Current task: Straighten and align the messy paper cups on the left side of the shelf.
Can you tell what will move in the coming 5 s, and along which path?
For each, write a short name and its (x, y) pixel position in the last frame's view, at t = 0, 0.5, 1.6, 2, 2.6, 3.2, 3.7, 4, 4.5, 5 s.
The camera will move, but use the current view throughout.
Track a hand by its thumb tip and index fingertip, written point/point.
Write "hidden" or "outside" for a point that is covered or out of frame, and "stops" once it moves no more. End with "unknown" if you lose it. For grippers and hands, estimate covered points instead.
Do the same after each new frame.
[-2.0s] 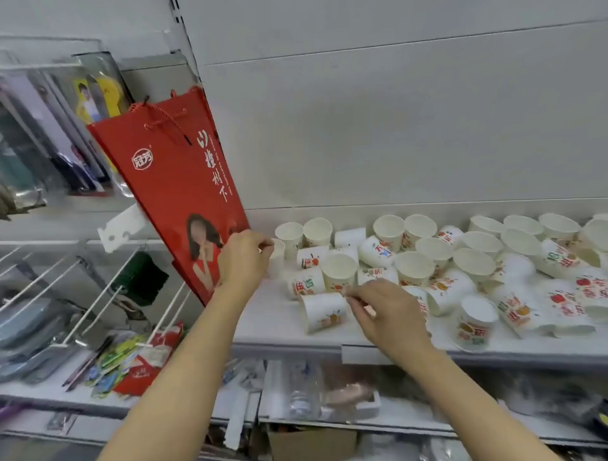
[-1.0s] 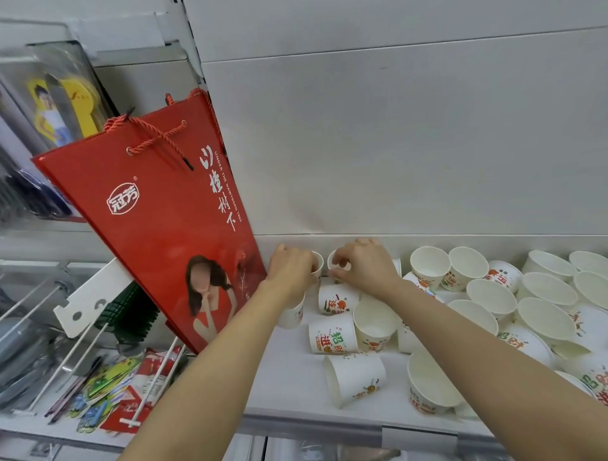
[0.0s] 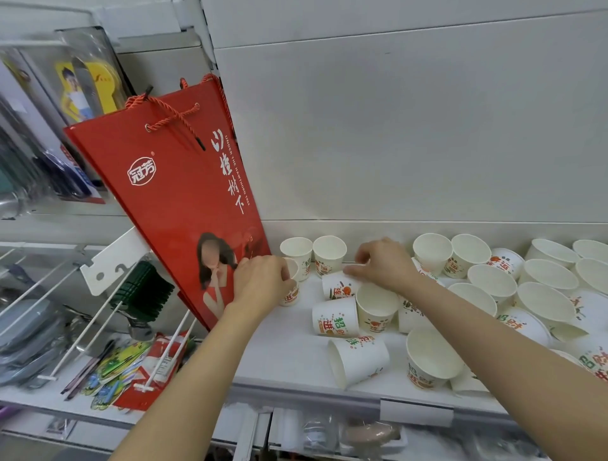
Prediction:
white printed paper cup: (340, 286) (333, 290) (347, 272) (341, 270) (326, 284) (316, 277) stops
white printed paper cup: (335, 317) (335, 317) (335, 317) (335, 317) (335, 317) (347, 316) (285, 316) (281, 313) (280, 311) (278, 307)
white printed paper cup: (377, 271) (377, 271) (377, 271) (377, 271) (353, 278) (389, 253) (339, 292) (313, 293) (313, 310) (320, 317)
left hand: (291, 275)/(282, 278) (286, 281)/(282, 281) (351, 286)/(345, 262) (345, 289)/(338, 243) (337, 294)/(338, 265) (358, 328)/(355, 281) (297, 324)/(277, 290) (286, 335)/(281, 318) (276, 322)/(275, 300) (367, 360)/(347, 366)
right hand: (346, 266)/(359, 264) (347, 272)/(357, 272) (347, 255)/(352, 257) (368, 277)/(363, 258) (355, 289)/(374, 278) (393, 260)/(407, 233) (318, 296)/(341, 259) (288, 310)/(321, 274) (293, 324)/(325, 298) (394, 321)/(380, 309)

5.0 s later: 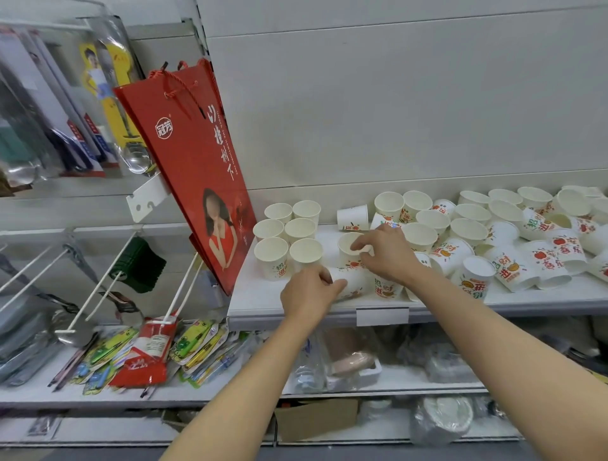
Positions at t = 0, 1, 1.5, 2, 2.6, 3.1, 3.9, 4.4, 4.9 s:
white printed paper cup: (347, 283) (261, 281) (265, 284) hidden hidden hidden (244, 288) stops
white printed paper cup: (352, 249) (334, 273) (340, 264) (309, 265) stops
white printed paper cup: (352, 219) (352, 219) (352, 219) (350, 220) (351, 221) (345, 223) (330, 211) stops
white printed paper cup: (389, 205) (389, 205) (389, 205) (389, 205) (392, 204) (376, 204) stops
white printed paper cup: (416, 204) (416, 204) (416, 204) (416, 204) hidden hidden (416, 202) (414, 202) (397, 212)
white printed paper cup: (384, 223) (384, 223) (384, 223) (384, 223) (384, 223) (384, 223) (384, 223) (396, 221) (371, 226)
left hand: (344, 278)/(329, 285) (258, 290)/(254, 284) (279, 285)/(265, 280) (343, 217)/(346, 205) (358, 215)/(356, 212) (350, 217)/(345, 215) (384, 212)/(365, 217) (381, 221)/(379, 224) (357, 230)/(355, 229)
right hand: (362, 251)/(351, 245) (333, 273)/(331, 267) (341, 264)/(336, 263) (382, 223)/(381, 225) (414, 205)/(398, 201) (386, 203)/(382, 203) (430, 200)/(425, 200) (410, 205)/(414, 208) (403, 208)/(399, 214)

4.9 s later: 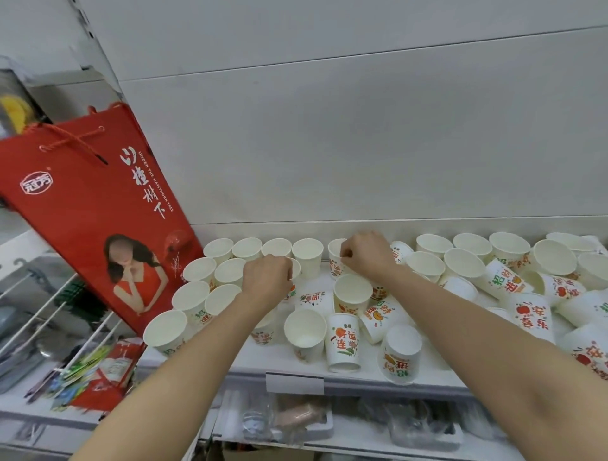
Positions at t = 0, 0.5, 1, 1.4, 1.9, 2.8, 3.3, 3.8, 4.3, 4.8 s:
white printed paper cup: (290, 278) (268, 274) stops
white printed paper cup: (315, 301) (315, 301) (321, 299) (315, 290) (303, 284) hidden hidden (298, 273) stops
white printed paper cup: (400, 252) (399, 248) (398, 244) (395, 257) (375, 246) stops
white printed paper cup: (352, 295) (352, 295) (352, 295) (352, 295) (352, 295) (338, 284) (333, 282) stops
white printed paper cup: (306, 334) (306, 334) (306, 334) (306, 334) (306, 334) (306, 334) (306, 334) (305, 315) hidden hidden
left hand: (288, 277)/(287, 275) (355, 286)/(353, 278) (328, 276)/(341, 275) (315, 293)/(318, 290) (305, 283)/(295, 283) (328, 279)/(330, 283) (321, 289)/(320, 288) (299, 316)/(301, 314) (338, 328)/(335, 305) (350, 363)/(340, 306)
right hand: (348, 253)/(344, 258) (384, 250)/(382, 248) (384, 250)/(398, 246) (391, 253)/(397, 250) (388, 252)/(383, 254) (385, 282)/(379, 283) (384, 279)/(380, 275) (377, 292)/(402, 296) (372, 287)/(401, 297) (373, 304)/(391, 288)

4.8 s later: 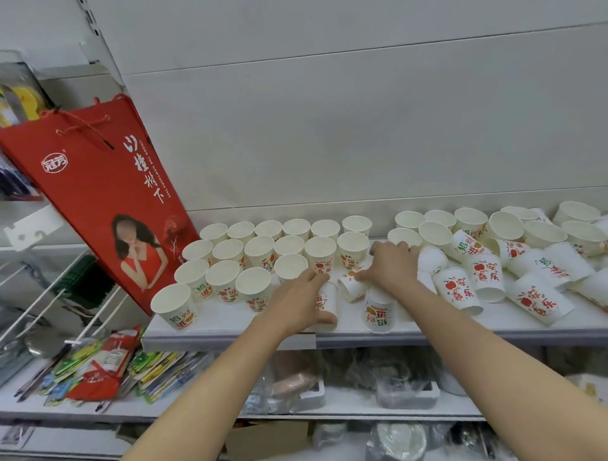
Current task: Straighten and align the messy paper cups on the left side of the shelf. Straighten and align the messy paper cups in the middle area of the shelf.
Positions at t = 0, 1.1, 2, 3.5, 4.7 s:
white printed paper cup: (324, 305) (362, 280) (345, 266) (345, 266) hidden
white printed paper cup: (355, 283) (389, 260) (380, 259) (383, 262) hidden
white printed paper cup: (380, 310) (380, 310) (389, 305) (339, 300) hidden
white printed paper cup: (404, 239) (404, 239) (404, 239) (404, 239) (392, 253)
left hand: (337, 317)/(328, 272) (366, 275)/(367, 259) (399, 300)/(383, 268) (338, 262)/(339, 255) (385, 253)/(383, 255)
right hand: (356, 270)/(371, 256) (398, 262)/(396, 266) (382, 269)/(378, 266) (356, 288)/(360, 284) (430, 249)/(435, 245)

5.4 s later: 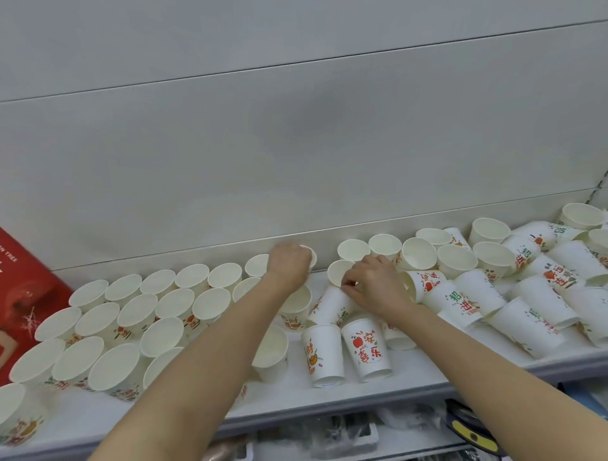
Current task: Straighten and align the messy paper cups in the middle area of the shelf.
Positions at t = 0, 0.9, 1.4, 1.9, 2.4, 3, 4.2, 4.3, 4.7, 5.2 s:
white printed paper cup: (304, 259) (291, 260) stops
white printed paper cup: (341, 274) (331, 264) (327, 260) stops
white printed paper cup: (330, 308) (330, 308) (325, 310) (323, 298) (323, 291) stops
white printed paper cup: hidden (378, 284) (381, 281) (378, 280) (353, 285) (353, 277) stops
white printed paper cup: (324, 355) (324, 355) (324, 355) (324, 355) (319, 359) (312, 340) (261, 353) stops
white printed paper cup: (367, 348) (367, 348) (367, 348) (367, 348) (367, 348) (350, 357) (301, 337) stops
left hand: (301, 263)/(300, 261) (327, 269)/(330, 267) (334, 294)/(337, 292) (323, 291)/(324, 288) (329, 324)/(321, 309) (314, 339)/(310, 340) (403, 317)/(389, 293) (406, 318)/(396, 298) (389, 319)/(392, 317) (449, 340)/(442, 333)
right hand: (347, 286)/(349, 289) (362, 253)/(357, 257) (371, 272)/(363, 269) (379, 270)/(377, 273) (360, 284)/(353, 277) (349, 336)/(346, 322) (435, 333)/(427, 305) (438, 336)/(427, 304) (445, 329)/(445, 319) (446, 337)/(450, 334)

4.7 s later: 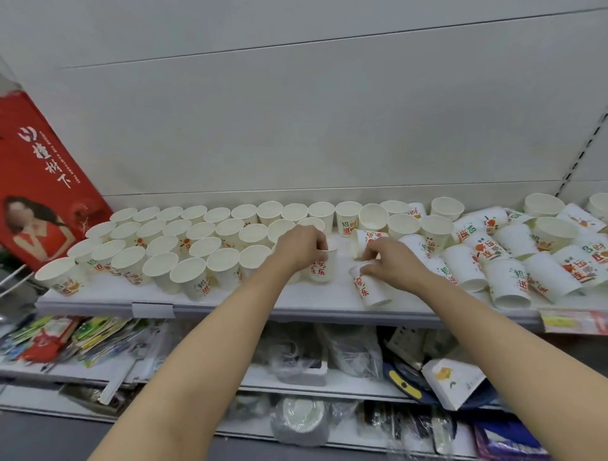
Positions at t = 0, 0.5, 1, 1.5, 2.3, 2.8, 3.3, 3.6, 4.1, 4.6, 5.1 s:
white printed paper cup: (322, 259) (321, 252) (319, 245) hidden hidden hidden hidden hidden hidden hidden hidden
white printed paper cup: (370, 284) (355, 278) (338, 273) (340, 270) (340, 270) (340, 270) (340, 270) (340, 270) (340, 270) hidden hidden
white printed paper cup: hidden (416, 251) (384, 263) (383, 262) (383, 262) (370, 244) (367, 243) stops
white printed paper cup: hidden hidden hidden hidden (414, 251) (414, 251) (414, 251) (418, 253) (408, 256) (377, 264) (339, 274)
white printed paper cup: hidden (437, 280) (437, 280) (437, 280) (437, 280) (437, 280) (427, 275) (440, 275) (451, 284) (420, 266) (290, 266)
white printed paper cup: hidden hidden hidden hidden hidden hidden (466, 257) (466, 257) (466, 257) (466, 257) (392, 258)
left hand: (322, 257)/(324, 255) (356, 273)/(354, 269) (339, 284)/(334, 275) (362, 229)/(354, 228) (376, 228)/(371, 222) (369, 239)/(369, 236) (403, 236)/(395, 230) (424, 245)/(401, 228) (409, 244)/(408, 242) (414, 247)/(409, 248) (286, 270)/(286, 272)
right hand: (360, 268)/(363, 261) (353, 270)/(356, 268) (383, 246)/(382, 241) (376, 219)/(375, 222) (373, 225)/(374, 228) (423, 247)/(425, 242) (418, 277)/(435, 250) (429, 278)/(449, 256) (439, 290)/(470, 256) (403, 270)/(427, 239) (389, 280)/(386, 254)

